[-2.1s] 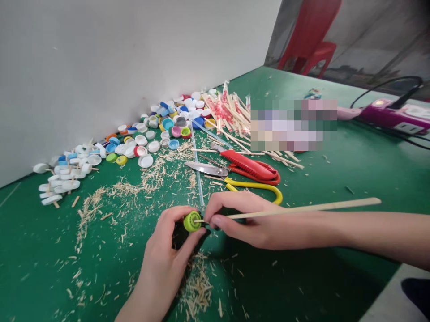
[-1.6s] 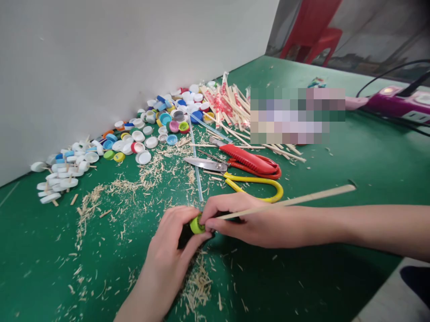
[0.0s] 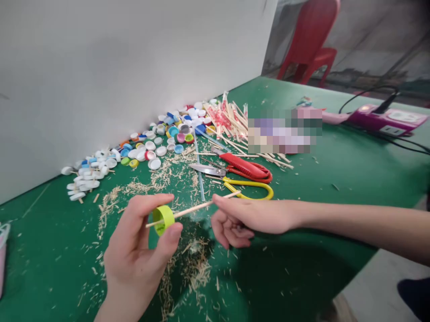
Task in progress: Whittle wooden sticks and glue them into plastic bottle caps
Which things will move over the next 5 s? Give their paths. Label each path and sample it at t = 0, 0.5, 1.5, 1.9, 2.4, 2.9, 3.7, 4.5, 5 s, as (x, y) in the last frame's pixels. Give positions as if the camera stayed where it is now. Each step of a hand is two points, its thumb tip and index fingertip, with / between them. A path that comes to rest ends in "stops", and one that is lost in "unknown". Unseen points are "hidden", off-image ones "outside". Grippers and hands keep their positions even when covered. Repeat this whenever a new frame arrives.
lime green bottle cap: (163, 220) (164, 225) (168, 208) (170, 208) (174, 212) (165, 204) (163, 221) (146, 209) (144, 210)
whittled wooden stick: (195, 208) (153, 209) (178, 216) (179, 215) (179, 218) (178, 218) (180, 205) (162, 185) (159, 186)
left hand: (174, 216)/(171, 204) (180, 208)/(179, 216) (180, 196)/(173, 203) (179, 198)/(171, 206) (182, 199)/(170, 215) (179, 199)/(171, 200) (173, 219)/(169, 209) (156, 212)/(149, 202) (154, 213)/(148, 202)
right hand: (210, 200)/(230, 251) (132, 167)/(143, 184) (146, 178)/(133, 188) (150, 177)/(137, 190) (152, 177)/(136, 195) (151, 167)/(134, 180) (194, 196)/(188, 189) (233, 180)/(236, 171) (236, 191)/(234, 177)

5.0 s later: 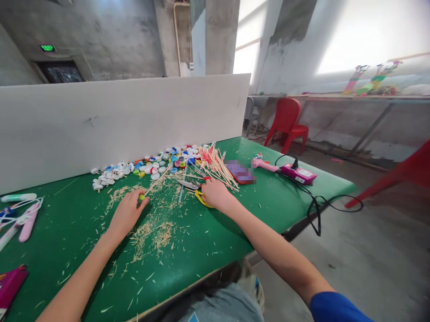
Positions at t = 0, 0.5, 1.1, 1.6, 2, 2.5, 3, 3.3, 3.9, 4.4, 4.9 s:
whittled wooden stick: (155, 184) (156, 182) (152, 183) (145, 172) (139, 169) (150, 171) (152, 169) (156, 170) (158, 174) (167, 171) (167, 173)
scissors with red and yellow handles: (199, 190) (199, 190) (196, 187) (196, 173) (182, 190) (180, 199) (179, 200) stops
left hand: (147, 199)/(145, 194) (148, 198)/(146, 194) (146, 195)/(144, 193) (140, 187)/(141, 190) (136, 186)/(137, 188) (140, 186)/(141, 191) (140, 183)/(143, 191) (143, 183)/(148, 193) (145, 187)/(148, 191) (151, 192)/(153, 191) (151, 193)/(154, 192)
right hand: (201, 197)/(203, 189) (202, 187)/(206, 185) (195, 188)/(203, 190) (192, 168)/(194, 174) (176, 191)/(183, 194) (172, 210)/(178, 200) (173, 212)/(178, 202) (172, 212)/(177, 203) (171, 211)/(179, 203) (165, 210)/(180, 206) (164, 211)/(179, 207)

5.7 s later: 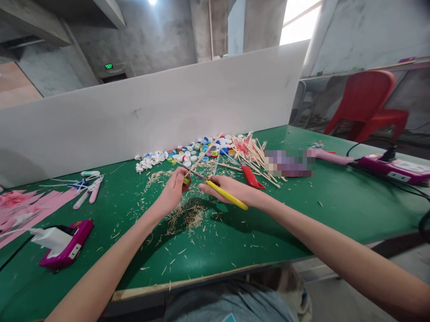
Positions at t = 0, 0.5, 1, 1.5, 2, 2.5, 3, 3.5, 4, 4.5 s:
lime green bottle cap: (187, 181) (183, 177) (185, 183) (185, 182) (190, 185) (187, 185) (184, 186) (182, 189) (183, 191) (181, 202)
whittled wooden stick: (204, 155) (202, 153) (204, 157) (200, 154) (199, 154) (200, 157) (200, 158) (201, 163) (202, 162) (207, 172)
scissors with red and yellow handles: (215, 186) (215, 186) (213, 189) (213, 188) (214, 188) (215, 189) (215, 190) (215, 191) (215, 194) (211, 197)
left hand: (184, 171)/(188, 178) (190, 172)/(190, 178) (190, 179)/(190, 182) (190, 177)/(189, 181) (191, 179)/(191, 182) (190, 181)/(189, 185) (191, 179)/(187, 185) (191, 183)/(184, 190) (192, 184)/(184, 192) (191, 194)/(181, 203)
right hand: (197, 190)/(211, 193) (198, 188)/(216, 194) (196, 192)/(209, 192) (196, 189)/(212, 194) (196, 189)/(213, 193) (198, 194)/(212, 192) (199, 192)/(214, 196) (200, 197)/(210, 195) (204, 196)/(211, 195) (212, 202)/(206, 195)

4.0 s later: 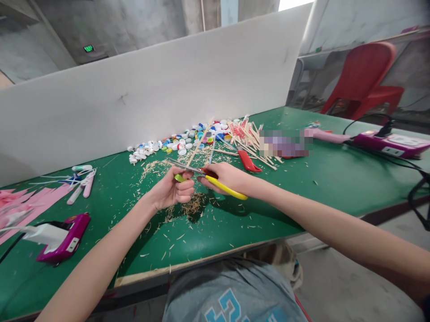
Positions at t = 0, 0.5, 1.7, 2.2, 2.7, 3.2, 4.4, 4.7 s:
lime green bottle cap: (179, 178) (177, 190) (173, 168) (178, 171) (182, 173) (187, 176) (335, 171) (326, 171)
whittled wooden stick: (197, 147) (203, 157) hidden hidden hidden hidden hidden hidden
scissors with red and yellow handles: (212, 179) (208, 183) (220, 169) (236, 167) stops
pink hot glue gun: (325, 135) (325, 135) (325, 135) (325, 135) (325, 135) (325, 135) (321, 136) (344, 140)
left hand: (187, 170)/(180, 179) (187, 180)/(177, 190) (180, 165)/(178, 173) (191, 174)/(189, 179) (193, 171)/(190, 178) (191, 175)/(190, 175) (342, 178)/(334, 171) (332, 177)/(326, 171)
right hand: (200, 182)/(208, 181) (209, 188)/(203, 181) (210, 161)/(208, 156) (196, 169)/(201, 170) (197, 168)/(203, 171) (209, 166)/(208, 164) (318, 144)/(325, 136) unknown

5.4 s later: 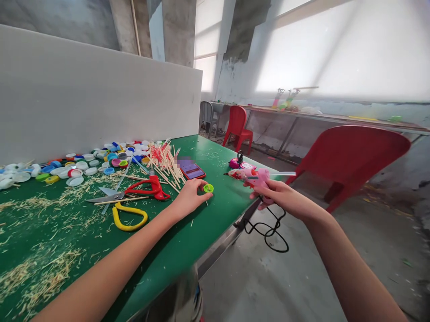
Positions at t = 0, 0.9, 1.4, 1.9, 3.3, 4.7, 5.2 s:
pink hot glue gun: (254, 177) (242, 189) (241, 189) (241, 188) (241, 187) (243, 182) (245, 186)
right hand: (251, 186)/(245, 186) (244, 200)/(239, 201) (240, 199)/(247, 207) (236, 196)/(253, 202) (237, 196)/(255, 205) (238, 189)/(251, 202) (239, 194)/(252, 204)

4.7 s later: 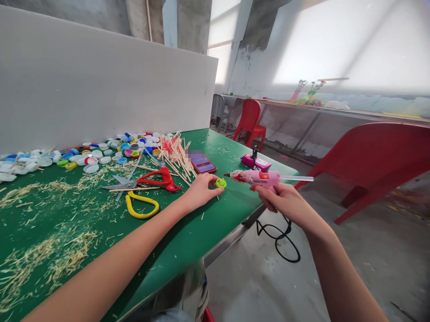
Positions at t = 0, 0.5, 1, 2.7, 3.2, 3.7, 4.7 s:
lime green bottle cap: (221, 183) (221, 183) (220, 183) (220, 182) (172, 168) outside outside
pink hot glue gun: (259, 179) (261, 183) (263, 180) (256, 174) (231, 167) (213, 171) (213, 171)
left hand: (223, 190)/(221, 184) (223, 189)/(221, 183) (223, 189)/(221, 184) (223, 188)/(221, 183) (173, 174)/(173, 171) outside outside
right hand: (254, 186)/(267, 200) (254, 191)/(267, 203) (257, 188)/(269, 201) (251, 181)/(261, 192) (234, 172)/(236, 170) (146, 206)/(154, 201) outside

